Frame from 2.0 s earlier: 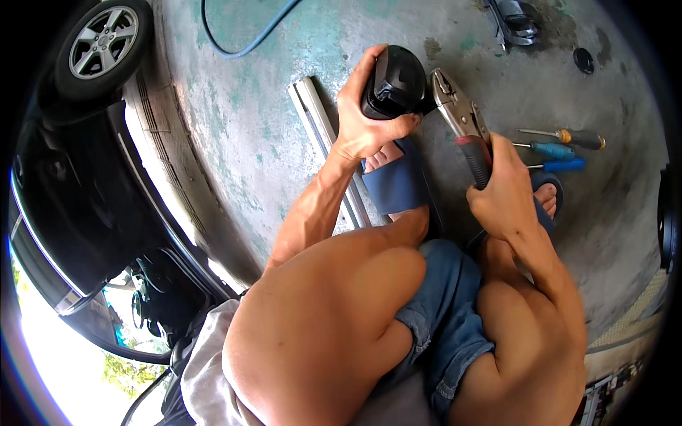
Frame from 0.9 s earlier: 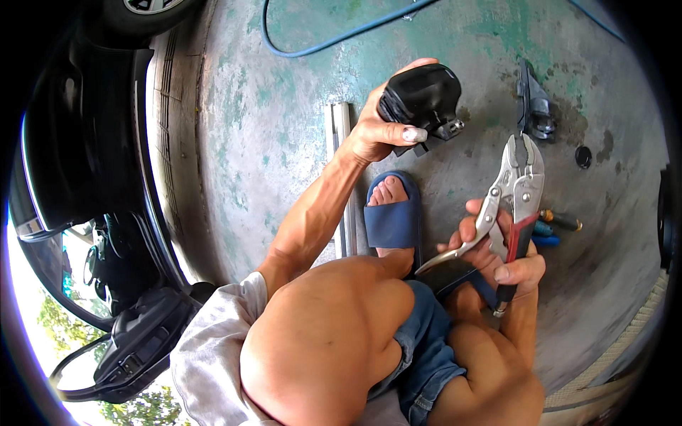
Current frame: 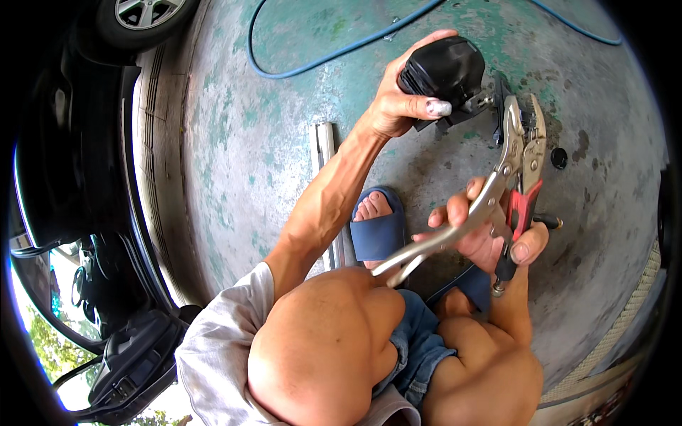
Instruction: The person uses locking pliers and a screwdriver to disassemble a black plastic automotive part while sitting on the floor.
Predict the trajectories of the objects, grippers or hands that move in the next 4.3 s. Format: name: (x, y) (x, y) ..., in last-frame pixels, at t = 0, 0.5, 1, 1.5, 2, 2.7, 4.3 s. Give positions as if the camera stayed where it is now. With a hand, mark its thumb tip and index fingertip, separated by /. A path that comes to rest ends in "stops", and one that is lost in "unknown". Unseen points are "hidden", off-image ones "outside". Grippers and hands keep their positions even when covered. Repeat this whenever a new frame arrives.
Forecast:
black plastic automotive part: (443, 78) (476, 59) (488, 60) (487, 60) (483, 62) (485, 73) (489, 67)
locking pliers with red and black grip: (514, 181) (534, 185) (524, 172) (522, 175) (516, 171) (506, 176) (503, 184)
left hand: (444, 115)/(451, 38) (476, 109)/(484, 19) (487, 115)/(496, 20) (485, 115)/(498, 24) (481, 113)/(492, 22) (480, 122)/(495, 32) (507, 89)/(458, 36)
right hand: (525, 265)/(470, 190) (531, 277)/(492, 189) (536, 251)/(478, 177) (529, 260)/(478, 201) (526, 246)/(472, 195) (494, 242)/(453, 185) (487, 254)/(450, 191)

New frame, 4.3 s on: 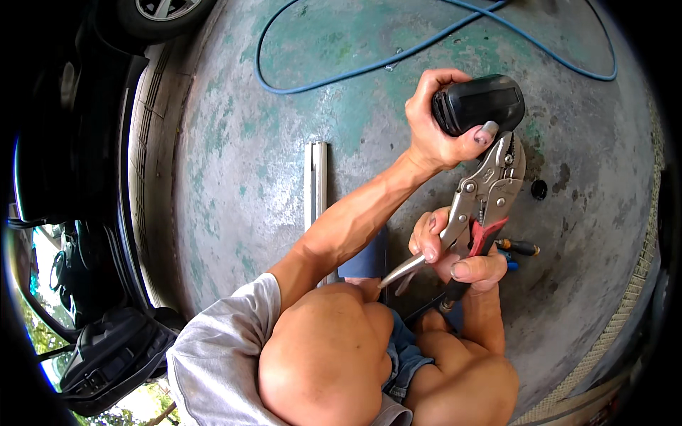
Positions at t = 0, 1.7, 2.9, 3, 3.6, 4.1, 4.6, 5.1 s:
left hand: (493, 126)/(456, 75) (484, 117)/(455, 76) (486, 114)/(455, 72) (488, 115)/(455, 74) (492, 115)/(460, 78) (483, 118)/(452, 80) (480, 113)/(452, 83) (481, 108)/(457, 81)
right hand: (464, 272)/(433, 214) (478, 268)/(434, 220) (475, 265)/(433, 215) (476, 262)/(434, 214) (478, 261)/(441, 214) (473, 255)/(435, 214) (460, 248)/(432, 214) (464, 240)/(438, 211)

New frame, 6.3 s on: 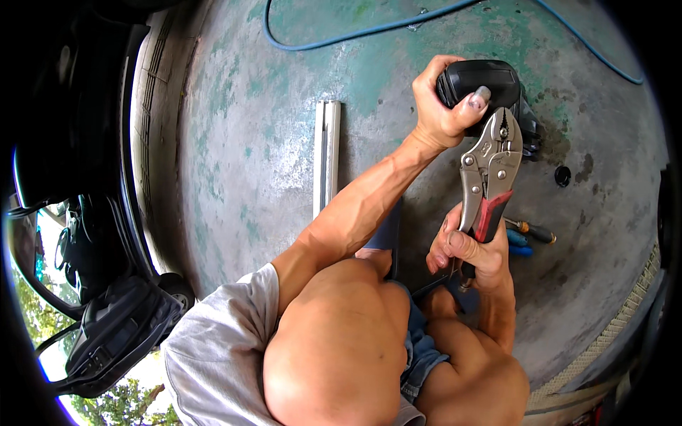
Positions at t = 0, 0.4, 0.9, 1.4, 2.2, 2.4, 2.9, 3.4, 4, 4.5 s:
black plastic automotive part: (480, 87) (477, 88) (477, 98) (445, 115) (424, 152) (429, 148) (449, 127) (431, 136) (432, 155) (432, 176)
locking pliers with red and black grip: (488, 187) (490, 185) (503, 192) (492, 196) (476, 209) (476, 199) (483, 179) (484, 207) (490, 221) (494, 227)
left hand: (485, 96)/(466, 69) (483, 95)/(468, 71) (474, 131)/(476, 72) (451, 160)/(461, 69) (435, 188)/(431, 117) (439, 180)/(439, 118) (450, 154)/(465, 108) (431, 179)/(449, 107) (420, 217)/(456, 99) (438, 232)/(448, 120)
right hand: (455, 236)/(453, 225) (463, 235)/(455, 228) (506, 244)/(479, 238) (488, 256)/(476, 225) (461, 233)/(467, 221) (459, 220)/(475, 225) (463, 189)/(476, 205) (475, 245)/(486, 221) (487, 258)/(495, 223) (484, 252)/(490, 224)

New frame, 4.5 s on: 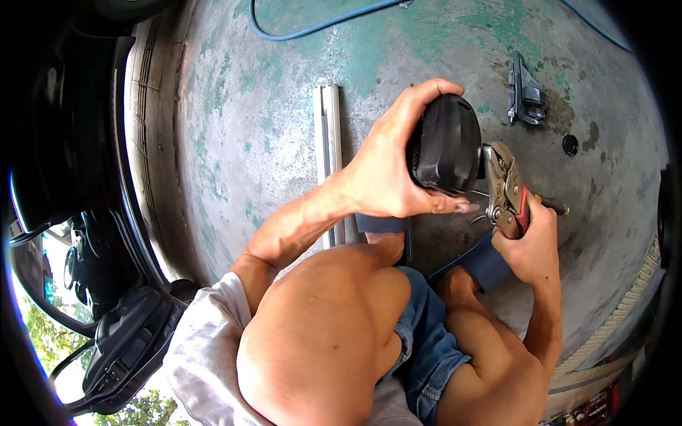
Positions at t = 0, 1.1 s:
black plastic automotive part: (444, 146) (481, 122)
locking pliers with red and black grip: (510, 199) (508, 174)
left hand: (455, 207)/(456, 86) (473, 152)/(478, 74)
right hand: (502, 225)/(507, 196) (492, 206)/(500, 197)

